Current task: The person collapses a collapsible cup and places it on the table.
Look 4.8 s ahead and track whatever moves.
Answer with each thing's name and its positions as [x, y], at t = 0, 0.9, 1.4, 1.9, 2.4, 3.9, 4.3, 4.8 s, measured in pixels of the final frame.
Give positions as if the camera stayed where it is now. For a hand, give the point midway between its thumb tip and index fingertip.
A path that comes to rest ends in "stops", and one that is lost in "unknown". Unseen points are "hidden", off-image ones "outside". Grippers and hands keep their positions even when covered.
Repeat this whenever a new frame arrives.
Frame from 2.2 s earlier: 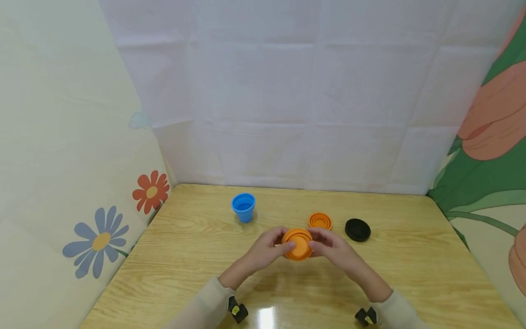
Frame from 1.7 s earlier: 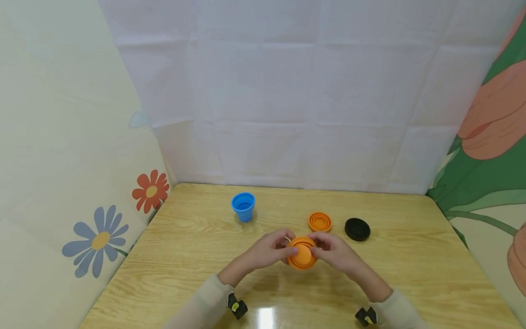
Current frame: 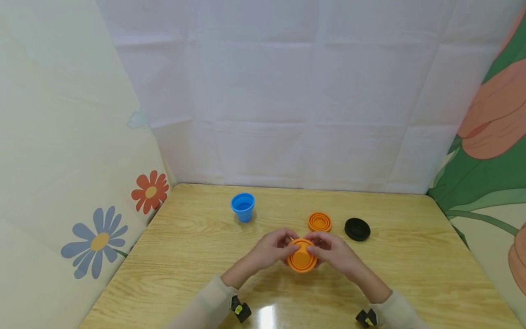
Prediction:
orange collapsible cup: [302, 255] [303, 254] [297, 249] [300, 244] [304, 247] [291, 220] [286, 216] [282, 216]
left hand: [282, 242] [281, 242] [275, 241] [278, 248] [282, 252] [268, 215] [263, 212] [258, 211]
right hand: [287, 242] [288, 239] [291, 239] [291, 237] [291, 235] [284, 214] [279, 212] [274, 209]

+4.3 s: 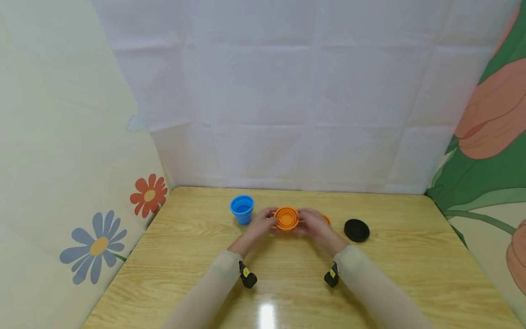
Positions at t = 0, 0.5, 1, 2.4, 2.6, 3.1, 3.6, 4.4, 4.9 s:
blue collapsible cup: [242, 209] [242, 209] [242, 209] [242, 209] [242, 209] [242, 210] [252, 220] [283, 239] [292, 243]
left hand: [263, 214] [257, 213] [255, 213] [219, 206] [219, 207] [222, 207] [232, 209] [261, 232] [270, 235]
right hand: [278, 213] [273, 211] [278, 204] [239, 198] [233, 204] [231, 209] [242, 212] [272, 233] [279, 234]

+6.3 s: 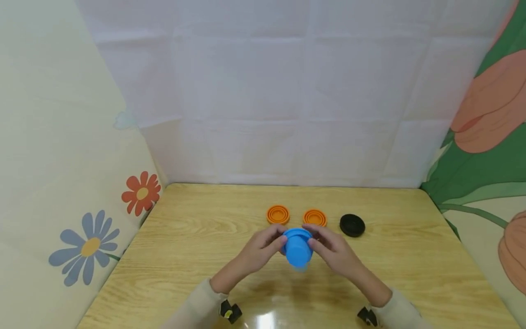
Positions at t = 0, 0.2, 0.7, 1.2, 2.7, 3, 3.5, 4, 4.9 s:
left hand: [272, 237] [269, 236] [274, 238] [276, 238] [273, 244] [273, 248] [274, 244] [273, 239] [274, 237]
right hand: [287, 234] [288, 236] [287, 233] [286, 235] [283, 242] [281, 246] [283, 242] [286, 235] [287, 231]

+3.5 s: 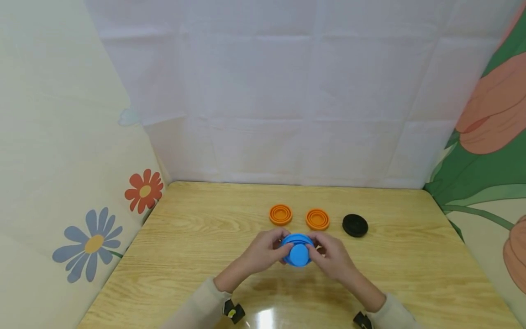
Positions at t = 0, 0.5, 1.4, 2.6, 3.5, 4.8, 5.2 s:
blue collapsible cup: [298, 250] [298, 245] [299, 239] [299, 248] [298, 253] stops
right hand: [286, 241] [289, 234] [290, 231] [288, 232] [285, 238] stops

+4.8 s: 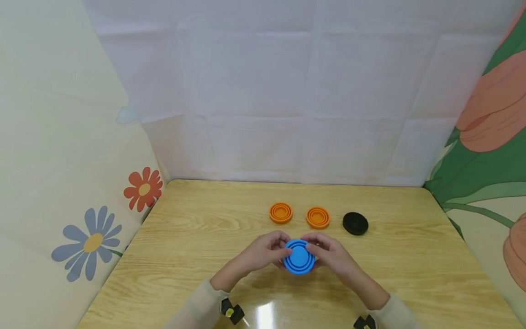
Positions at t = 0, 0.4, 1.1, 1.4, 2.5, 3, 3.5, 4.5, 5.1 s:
blue collapsible cup: [299, 257] [298, 253] [298, 246] [301, 246] [303, 237] [294, 231] [277, 220] [246, 209] [241, 212]
left hand: [276, 246] [275, 245] [275, 247] [278, 250] [273, 232] [268, 227] [252, 218] [223, 206] [217, 208]
right hand: [285, 240] [287, 239] [291, 236] [291, 234] [295, 227] [287, 222] [269, 212] [239, 202] [234, 204]

